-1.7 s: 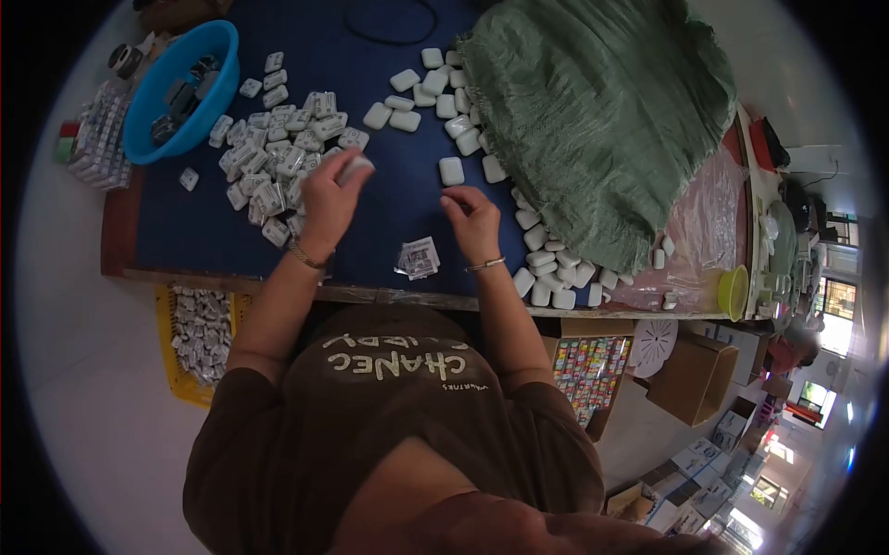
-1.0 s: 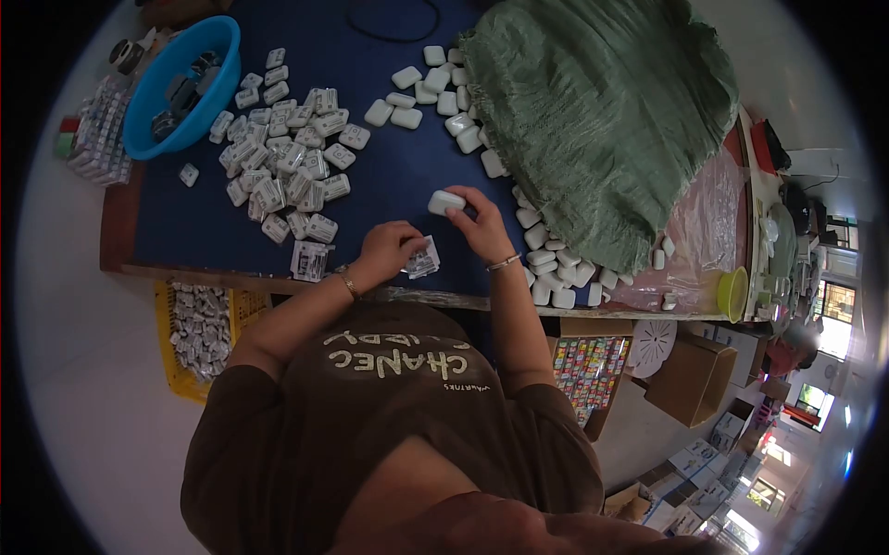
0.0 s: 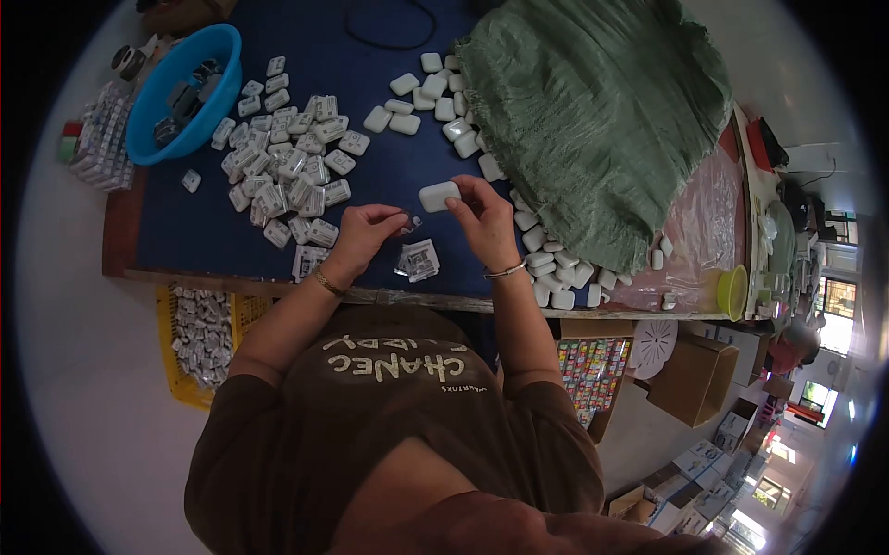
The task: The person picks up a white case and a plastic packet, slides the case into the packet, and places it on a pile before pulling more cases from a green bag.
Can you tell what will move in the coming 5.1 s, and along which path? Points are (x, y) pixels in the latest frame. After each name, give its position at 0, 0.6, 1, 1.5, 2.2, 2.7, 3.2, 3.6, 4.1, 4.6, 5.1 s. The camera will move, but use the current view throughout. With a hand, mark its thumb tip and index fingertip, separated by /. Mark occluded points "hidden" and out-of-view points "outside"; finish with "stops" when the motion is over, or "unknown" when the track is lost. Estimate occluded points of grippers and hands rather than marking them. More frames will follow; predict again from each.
white rounded case: (439, 196) (429, 208) (420, 215) (405, 221) (262, 66) stops
white rounded case: (493, 166) (493, 166) (493, 166) (493, 166) (480, 169) (426, 227) (433, 200) (426, 210) (411, 219) (367, 177) hidden
clear printed plastic packet: hidden hidden hidden hidden (423, 258) (416, 214) (415, 220) (416, 216) (410, 223) (367, 178) hidden
left hand: (404, 217)/(406, 214) (409, 220)/(411, 210) (413, 221)/(418, 221) (404, 211)/(403, 207) (419, 266)/(413, 259) (403, 212)/(411, 217) (404, 224)/(405, 220) (410, 224)/(410, 213) (410, 217)/(417, 219) (374, 178)/(367, 170) (425, 271)/(414, 262)
right hand: (450, 201)/(455, 182) (437, 212)/(443, 196) (432, 214)/(434, 203) (420, 227)/(419, 213) (481, 177)/(492, 164) (432, 232)/(435, 212) (441, 205)/(443, 183) (434, 213)/(441, 198) (422, 220)/(421, 207) (429, 216)/(427, 201) (486, 182)/(493, 159)

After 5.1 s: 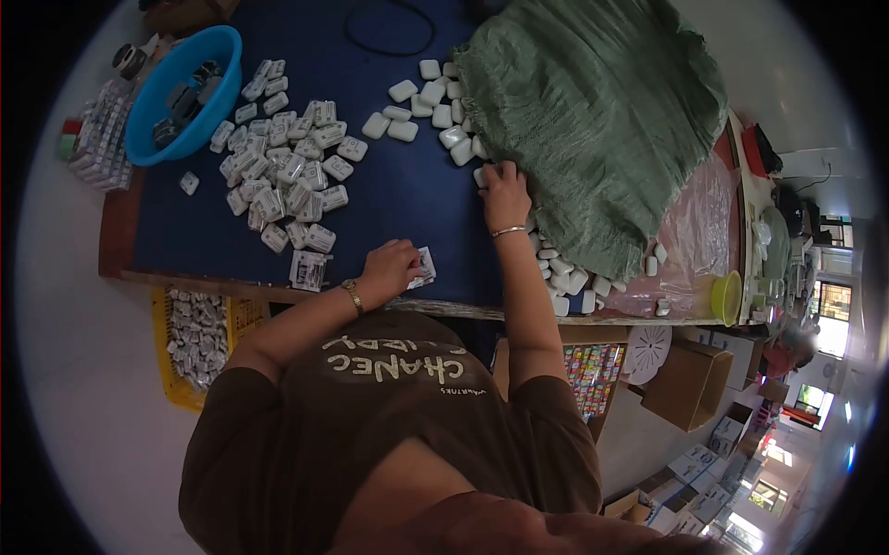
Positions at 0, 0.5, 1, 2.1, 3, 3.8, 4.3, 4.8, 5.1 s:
white rounded case: (483, 176) (465, 210) (429, 227) (413, 228) hidden hidden hidden hidden hidden
white rounded case: (463, 151) (463, 151) (463, 151) (463, 151) (464, 149) (423, 228) (426, 218) (416, 223) (405, 230)
clear printed plastic packet: (422, 265) (416, 264) (406, 232) (410, 231) hidden hidden hidden hidden hidden
clear printed plastic packet: hidden hidden hidden hidden (422, 266) (406, 222) (410, 233) (413, 228) (405, 234)
left hand: (421, 277)/(411, 268) (411, 259)/(409, 254) (398, 225)/(403, 227) (407, 227)/(411, 229) (422, 278)/(414, 270) (396, 222)/(404, 224) (400, 232)/(403, 228) (406, 229)/(409, 226) (406, 225)/(410, 225)
right hand: (482, 189)/(490, 167) (464, 209)/(467, 193) (433, 228)/(439, 211) (422, 226)/(423, 215) (463, 167)/(460, 149) (432, 229)/(435, 210) (434, 222)/(434, 201) (424, 224)/(429, 213) (417, 228)/(417, 218)

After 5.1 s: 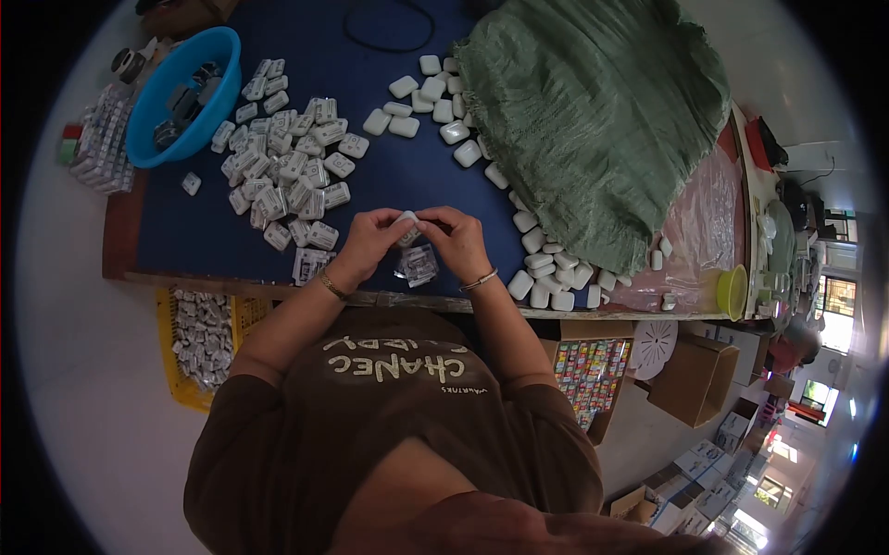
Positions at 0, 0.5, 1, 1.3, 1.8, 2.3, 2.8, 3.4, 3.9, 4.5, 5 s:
white rounded case: (407, 226) (350, 155) (298, 92) stops
white rounded case: (467, 153) (463, 154) (449, 183) (428, 214) (434, 210) (428, 218) (421, 215) (416, 222) (405, 224) (394, 229) hidden
clear printed plastic packet: hidden (423, 263) (416, 243) (408, 210) (405, 217) (411, 224) (398, 219) (411, 226) (405, 230) (394, 234) hidden
left hand: (408, 221)/(412, 221) (421, 262)/(411, 249) (411, 238)/(413, 243) (397, 205)/(409, 210) (399, 215)/(402, 214) (402, 223)/(403, 216) (408, 228)/(407, 214) (408, 226)/(409, 224) (411, 224)/(411, 221) (402, 219)/(402, 221) (367, 174)/(366, 157)
right hand: (420, 223)/(420, 214) (462, 163)/(466, 143) (461, 188)/(456, 173) (438, 218)/(434, 198) (441, 215)/(444, 198) (440, 215)/(436, 198) (430, 215)/(435, 201) (424, 220)/(429, 208) (417, 224)/(416, 210) (403, 232)/(399, 215) (496, 172)/(506, 156)

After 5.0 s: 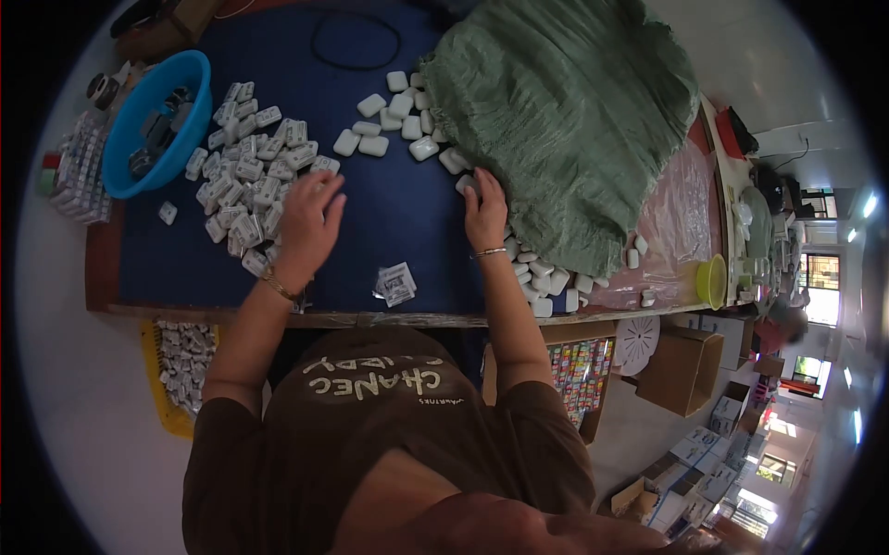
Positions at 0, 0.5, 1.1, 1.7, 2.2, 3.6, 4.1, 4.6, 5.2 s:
white rounded case: hidden hidden hidden hidden hidden hidden hidden (410, 230) (403, 264)
green woven sack: (565, 125) (598, 62) (578, 80) (560, 122) stops
blue plastic basin: (157, 125) (157, 125) (157, 125) (157, 125) (153, 127) (90, 280) stops
left hand: (339, 198)/(337, 182) (407, 112)/(403, 89) (472, 162)/(463, 133) (346, 179)/(342, 155) (142, 164)/(150, 172) (93, 327)/(98, 324) (241, 285)/(243, 274) (380, 294)/(373, 268) (371, 292)/(375, 274)
right hand: (467, 187)/(476, 169) (615, 125)/(647, 124) (525, 148)/(538, 130) (495, 204)/(505, 183) (422, 239)/(416, 230) (387, 257)/(379, 250) (397, 294)/(400, 264) (399, 267)/(403, 246) (407, 270)/(405, 244)

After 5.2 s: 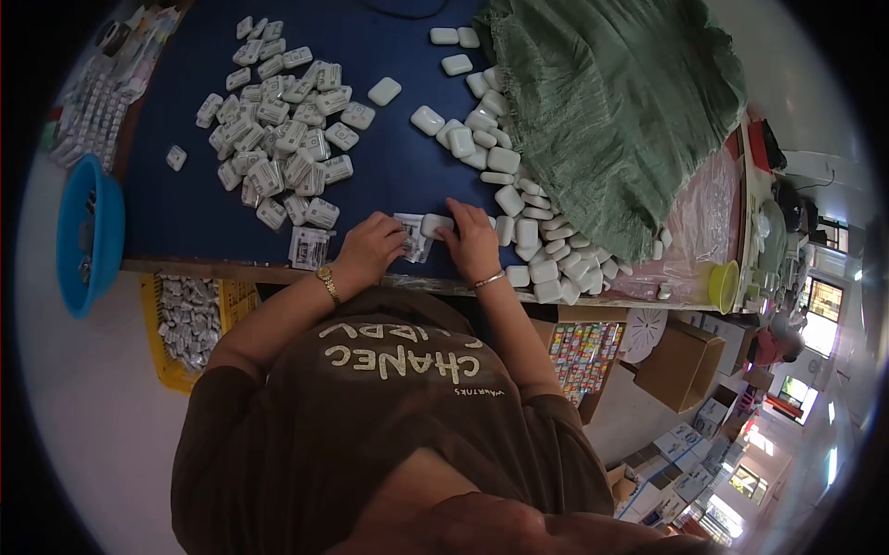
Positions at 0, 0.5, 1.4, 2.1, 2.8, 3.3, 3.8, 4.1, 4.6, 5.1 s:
white rounded case: (436, 226) (441, 224) (441, 220) (415, 213) (396, 216) hidden hidden hidden hidden hidden
white rounded case: hidden hidden hidden hidden (484, 233) (480, 232) (477, 231) (460, 231) (414, 227) (423, 201)
clear printed plastic packet: (410, 233) (409, 233) (403, 231) (396, 221) (395, 219) hidden hidden hidden hidden hidden
clear printed plastic packet: hidden hidden hidden hidden hidden hidden (410, 232) (410, 231) (403, 211) (403, 213)
left hand: (398, 253)/(406, 234) (392, 251)/(403, 238) (394, 244)/(395, 241) (389, 222)/(390, 216) (399, 218)/(402, 216) (349, 165)/(340, 147) (407, 242)/(398, 237) (404, 233)/(398, 230) (394, 210)/(402, 212) (396, 217)/(397, 213)
right hand: (439, 233)/(441, 206) (443, 226)/(448, 214) (446, 221)/(455, 206) (424, 218)/(428, 195) (410, 218)/(412, 206) (443, 207)/(442, 199) (478, 245)/(482, 217) (462, 236)/(469, 214) (419, 228)/(427, 217) (432, 203)/(438, 186)

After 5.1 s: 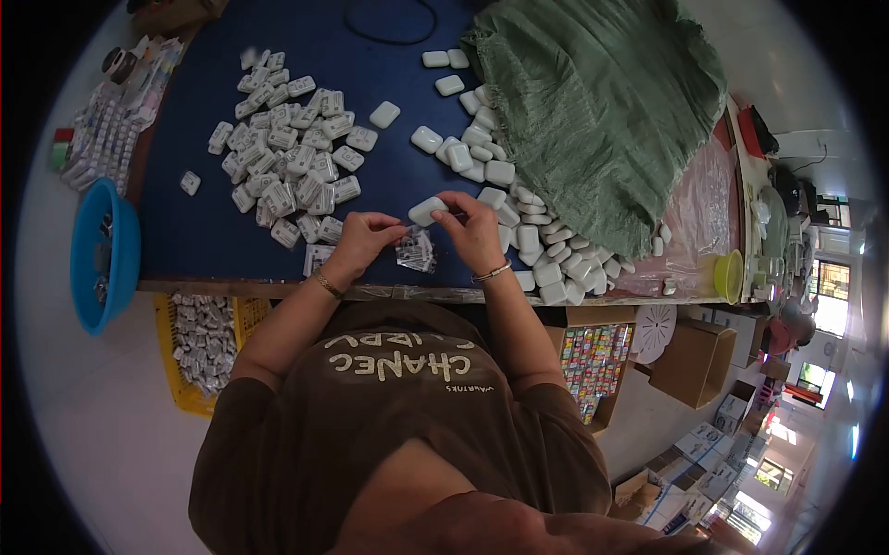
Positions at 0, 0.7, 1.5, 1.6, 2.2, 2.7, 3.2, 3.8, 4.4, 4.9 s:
white rounded case: (492, 198) (492, 198) (487, 198) (484, 198) (445, 222) (427, 224) (423, 218) (413, 220) (382, 211) hidden
clear printed plastic packet: hidden hidden (419, 243) (419, 243) (416, 240) (406, 225) (407, 230) (409, 224) (382, 211) hidden
left hand: (403, 230)/(403, 227) (410, 227)/(412, 226) (417, 256)/(410, 245) (418, 264)/(411, 253) (410, 244)/(405, 241) (396, 220)/(403, 222) (399, 225)/(401, 222) (405, 228)/(406, 219) (377, 200)/(377, 193) (414, 257)/(406, 248)
right hand: (436, 213)/(440, 198) (425, 219)/(429, 211) (487, 209)/(494, 182) (486, 212)/(492, 185) (448, 239)/(451, 212) (433, 232)/(438, 210) (433, 219)/(437, 199) (422, 223)/(429, 210) (421, 224)/(420, 213) (499, 221)/(506, 204)

